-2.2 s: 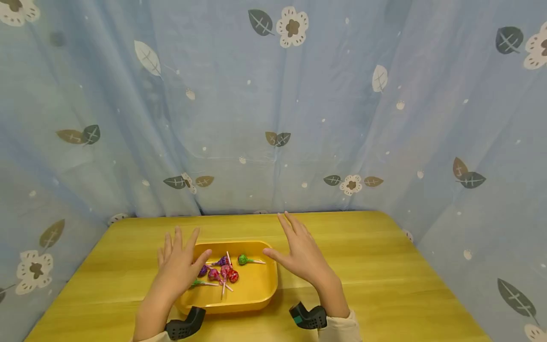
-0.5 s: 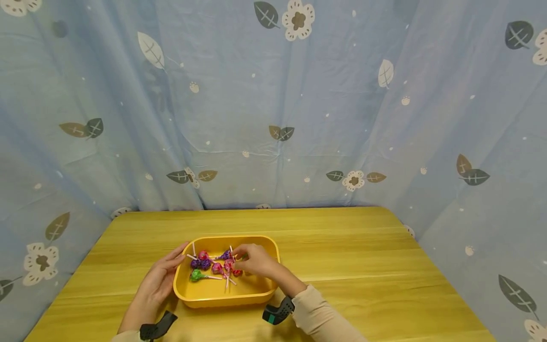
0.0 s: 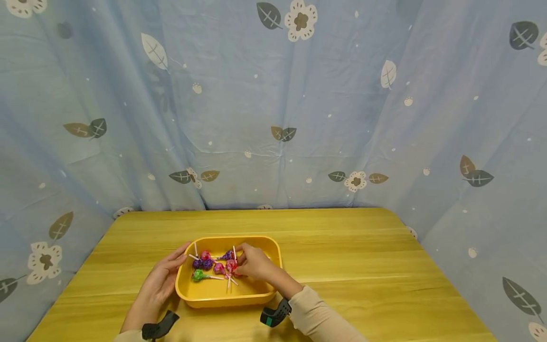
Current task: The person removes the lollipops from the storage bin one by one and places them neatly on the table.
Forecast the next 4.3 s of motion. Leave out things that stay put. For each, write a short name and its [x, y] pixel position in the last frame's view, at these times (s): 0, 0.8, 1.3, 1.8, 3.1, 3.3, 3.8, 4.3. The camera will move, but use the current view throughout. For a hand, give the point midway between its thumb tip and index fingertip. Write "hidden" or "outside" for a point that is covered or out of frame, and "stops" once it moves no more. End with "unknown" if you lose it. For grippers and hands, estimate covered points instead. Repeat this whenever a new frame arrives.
red lollipop: [237, 269] [245, 263] [253, 252] [270, 241] [293, 245] [293, 248] stops
right hand: [232, 262] [238, 259] [247, 248] [265, 234] [290, 239] [290, 242] [288, 244] [288, 246]

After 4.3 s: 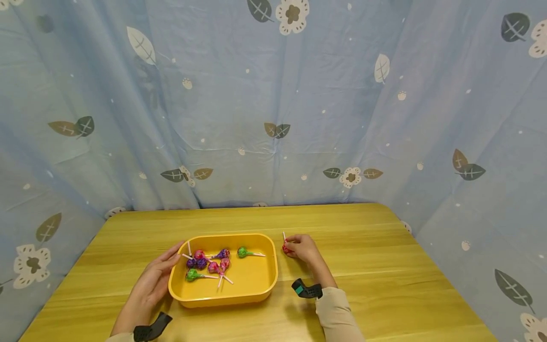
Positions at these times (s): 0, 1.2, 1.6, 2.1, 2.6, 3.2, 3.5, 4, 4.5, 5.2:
right hand: [283, 244] [284, 242] [287, 236] [278, 230] [259, 233] [230, 246] [225, 250] [220, 255] [216, 260] [217, 266]

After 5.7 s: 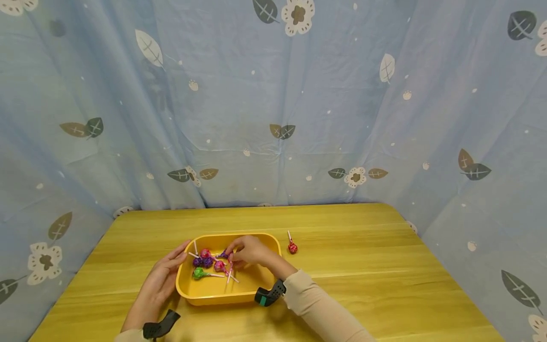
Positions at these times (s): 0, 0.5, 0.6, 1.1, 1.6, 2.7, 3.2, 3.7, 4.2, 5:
pink lollipop: [232, 259] [240, 250] [244, 247] [258, 238] [275, 234] [301, 231] [304, 234] [306, 237] [306, 240] [302, 246]
right hand: [226, 258] [236, 248] [239, 245] [255, 236] [273, 231] [300, 228] [303, 231] [304, 234] [305, 236] [300, 243]

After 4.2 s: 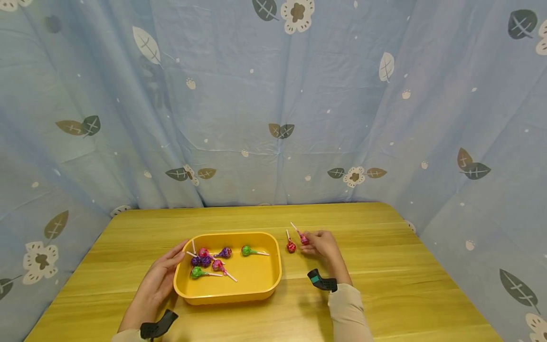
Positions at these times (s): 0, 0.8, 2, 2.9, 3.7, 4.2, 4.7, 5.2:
right hand: [304, 236] [299, 243] [298, 245] [299, 241] [276, 234] [254, 236] [234, 246] [222, 253]

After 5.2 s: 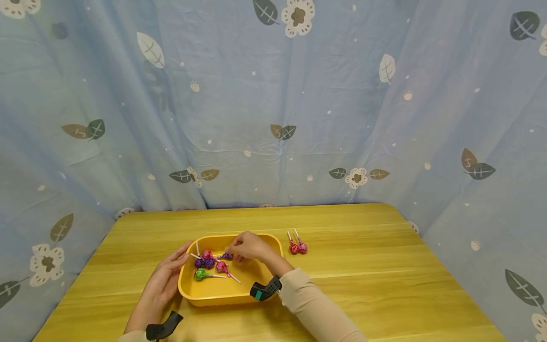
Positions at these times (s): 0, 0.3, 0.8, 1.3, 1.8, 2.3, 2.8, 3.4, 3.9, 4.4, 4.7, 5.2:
pink lollipop: [221, 268] [221, 268] [221, 268] [222, 269] [222, 269] [226, 267] [237, 261] [247, 249] [262, 243] [271, 238] [277, 235] [293, 227]
right hand: [225, 254] [220, 260] [218, 265] [217, 268] [217, 271] [220, 267] [228, 255] [241, 246] [256, 240] [266, 236] [273, 231] [289, 224]

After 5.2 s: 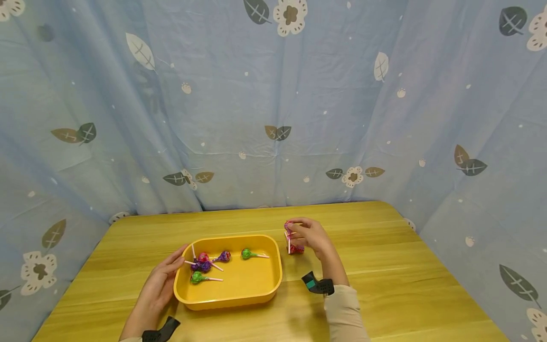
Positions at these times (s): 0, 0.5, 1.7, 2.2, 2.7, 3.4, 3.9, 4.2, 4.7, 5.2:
pink lollipop: [289, 228] [300, 229] [313, 233] [313, 241] [310, 245] [307, 246] [308, 247] [308, 247] [307, 247] hidden
right hand: [285, 224] [298, 224] [313, 231] [311, 238] [308, 243] [307, 245] [309, 244] [311, 243] [305, 234] [285, 233]

